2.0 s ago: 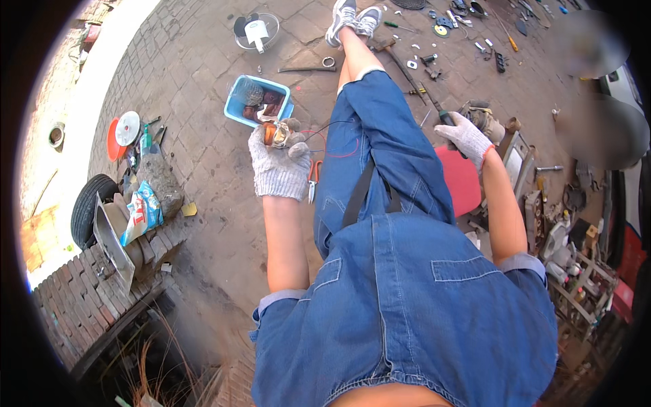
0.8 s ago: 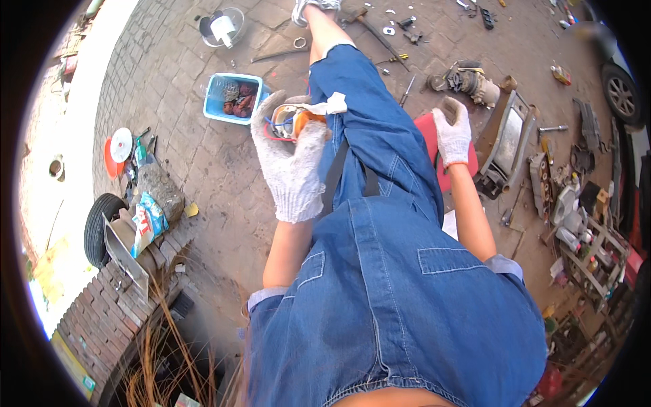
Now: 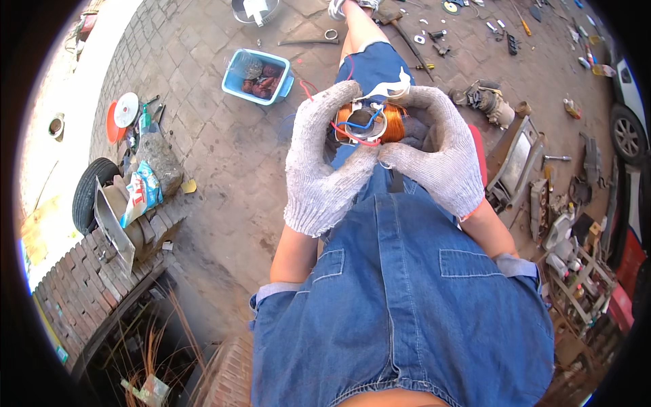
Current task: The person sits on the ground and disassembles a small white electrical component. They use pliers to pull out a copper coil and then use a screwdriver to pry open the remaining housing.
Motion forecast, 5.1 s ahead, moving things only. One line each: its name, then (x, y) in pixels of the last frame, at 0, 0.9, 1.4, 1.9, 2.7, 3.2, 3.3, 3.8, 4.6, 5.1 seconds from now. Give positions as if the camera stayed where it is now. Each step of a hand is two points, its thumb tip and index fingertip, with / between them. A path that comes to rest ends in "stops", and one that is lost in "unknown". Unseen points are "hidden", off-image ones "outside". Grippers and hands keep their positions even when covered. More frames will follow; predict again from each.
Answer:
copper wire coil: (387, 123) (381, 138) (381, 129) (375, 121) (380, 126) (390, 109) (392, 107) (395, 112) (390, 141) (438, 125)
white plastic housing with wires: (364, 121) (352, 146) (349, 142) (346, 139) (345, 145) (325, 110) (327, 106) (332, 113) (342, 109) (309, 121)
left hand: (380, 149)/(345, 89) (368, 170)/(337, 117) (357, 161)/(348, 110) (354, 157)/(345, 108) (355, 165)/(341, 119) (308, 118)/(313, 94) (309, 117)/(312, 94) (325, 127)/(324, 105) (331, 115)/(327, 101) (277, 116)/(301, 102)
right hand: (381, 153)/(393, 99) (375, 172)/(368, 104) (375, 161)/(366, 106) (361, 149)/(356, 102) (370, 147)/(362, 111) (383, 116)/(366, 98) (386, 112)/(368, 94) (391, 115)/(374, 98) (382, 139)/(369, 138) (444, 116)/(424, 125)

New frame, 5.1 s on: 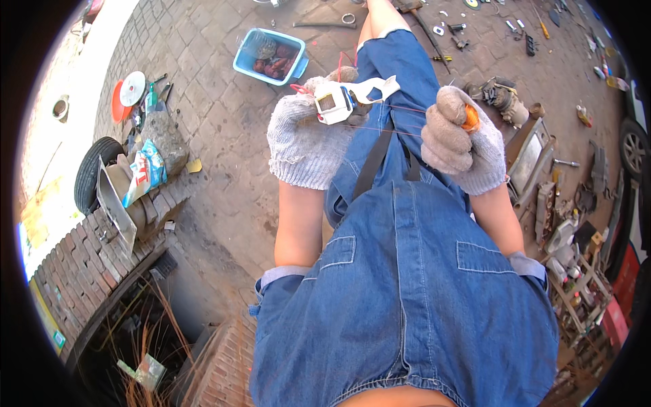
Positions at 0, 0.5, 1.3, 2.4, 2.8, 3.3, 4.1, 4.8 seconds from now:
copper wire coil: (470, 118) (472, 105) (399, 86) (468, 44) (482, 31) (435, 62) (412, 132) (415, 139)
white plastic housing with wires: (334, 102) (327, 91) (358, 75) (347, 128) (287, 114) (317, 112) (340, 98) (340, 98)
left hand: (301, 94)/(326, 81) (291, 97)/(324, 68) (353, 92)/(342, 75) (330, 131)/(332, 123) (288, 112)/(279, 112) (312, 119)/(305, 113) (410, 162)/(388, 102) (402, 145)/(401, 124)
right hand: (477, 110)/(455, 117) (475, 98)/(464, 101) (400, 75)/(383, 84) (466, 31)/(466, 41) (484, 24)/(468, 23) (438, 58)/(420, 56) (399, 129)/(404, 102) (418, 162)/(420, 134)

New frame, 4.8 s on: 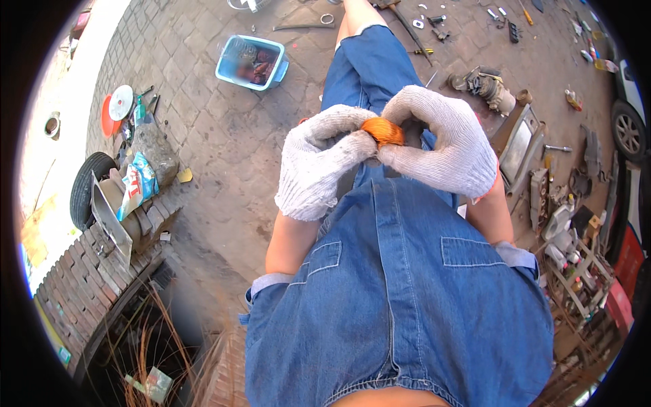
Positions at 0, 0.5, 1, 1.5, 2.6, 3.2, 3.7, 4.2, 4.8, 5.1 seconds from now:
copper wire coil: (382, 131) (377, 125) (370, 133) (275, 92) (296, 85) (272, 101) (323, 119) (320, 105) (327, 74) (335, 82)
left hand: (369, 138)/(369, 117) (371, 141)/(367, 111) (362, 143)/(360, 120) (264, 97)/(273, 89) (289, 91)/(287, 80) (266, 105)/(258, 95) (320, 126)/(304, 110) (318, 114)/(302, 97) (324, 87)/(318, 72) (327, 87)/(325, 78)
right hand: (386, 154)/(387, 125) (390, 129)/(381, 117) (381, 154)/(378, 123) (477, 68)/(469, 43) (413, 77)/(397, 86) (540, 56)/(523, 43) (369, 152)/(373, 76) (370, 101)/(355, 127) (410, 75)/(392, 1) (375, 82)/(351, 52)

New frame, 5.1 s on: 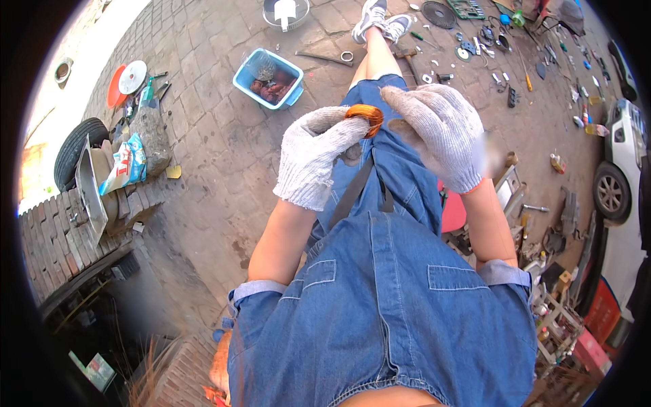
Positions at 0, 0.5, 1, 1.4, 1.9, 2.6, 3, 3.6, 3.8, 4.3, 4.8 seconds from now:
copper wire coil: (365, 119) (371, 108) (370, 118) (383, 134) (380, 137) (358, 119) (372, 128) (368, 131) (382, 132) (393, 140) (391, 151)
left hand: (360, 121)/(357, 113) (367, 115)/(359, 100) (367, 124)/(362, 113) (370, 140)/(373, 119) (364, 151)/(370, 134) (356, 131)/(351, 116) (360, 158)/(359, 119) (356, 130)/(363, 120) (358, 129)/(375, 118) (389, 150)/(392, 127) (389, 164)/(389, 147)
right hand: (399, 126)/(391, 98) (433, 114)/(409, 115) (398, 131)/(395, 107) (408, 125)/(405, 139) (442, 135)/(408, 142) (403, 142)/(415, 99) (383, 130)/(381, 122) (404, 126)/(395, 127) (412, 127)/(403, 126) (420, 118)/(412, 117) (412, 123)/(407, 124)

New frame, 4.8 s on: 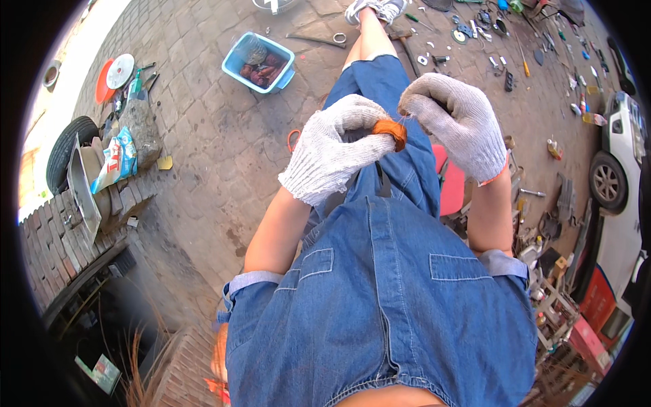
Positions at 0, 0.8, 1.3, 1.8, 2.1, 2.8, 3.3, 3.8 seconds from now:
copper wire coil: (390, 133) (348, 133) (341, 146) (358, 160) (363, 163) (363, 144) (370, 117) (367, 151)
left hand: (388, 147)/(387, 129) (343, 139)/(345, 120) (339, 146)/(344, 140) (354, 157)/(365, 154) (361, 163)/(368, 158) (345, 161)/(358, 144) (359, 135)/(366, 115) (362, 160)/(371, 146)
right hand: (413, 103)/(407, 105) (436, 109)/(439, 116) (496, 31)/(500, 20) (386, 155)/(361, 139) (386, 158)/(380, 144) (388, 140)/(384, 160) (418, 130)/(366, 140) (399, 147)/(384, 123)

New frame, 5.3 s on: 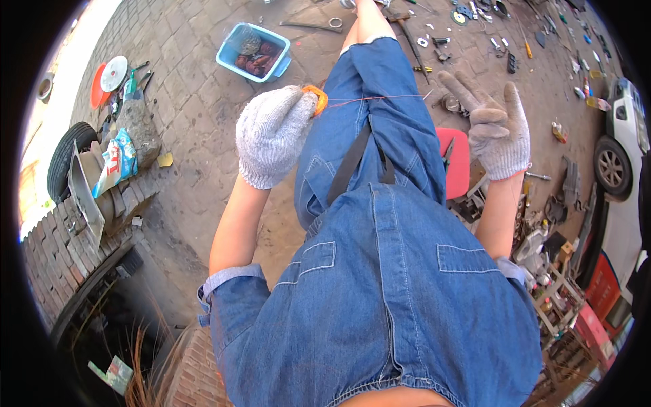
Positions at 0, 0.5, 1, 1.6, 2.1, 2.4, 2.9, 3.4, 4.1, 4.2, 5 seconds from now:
copper wire coil: (315, 100) (311, 112) (345, 145) (349, 133) (357, 126) (350, 140) (342, 147) (350, 145) (352, 111) (351, 108) (327, 11)
left hand: (305, 118)/(312, 98) (308, 117)/(310, 110) (342, 152)/(348, 136) (332, 153)/(339, 133) (340, 146)/(349, 128) (346, 155)/(348, 134) (332, 152)/(351, 145) (343, 149)/(357, 138) (327, 113)/(346, 103) (332, 108)/(347, 97) (317, 3)/(328, 11)
right hand: (514, 85)/(463, 72) (489, 98)/(507, 88) (377, 134)/(360, 121) (383, 146)/(375, 164) (408, 130)/(394, 154) (484, 81)/(379, 63) (500, 61)/(513, 50) (375, 125)/(367, 114) (384, 120)/(361, 100) (386, 113)/(363, 94) (440, 105)/(443, 103)

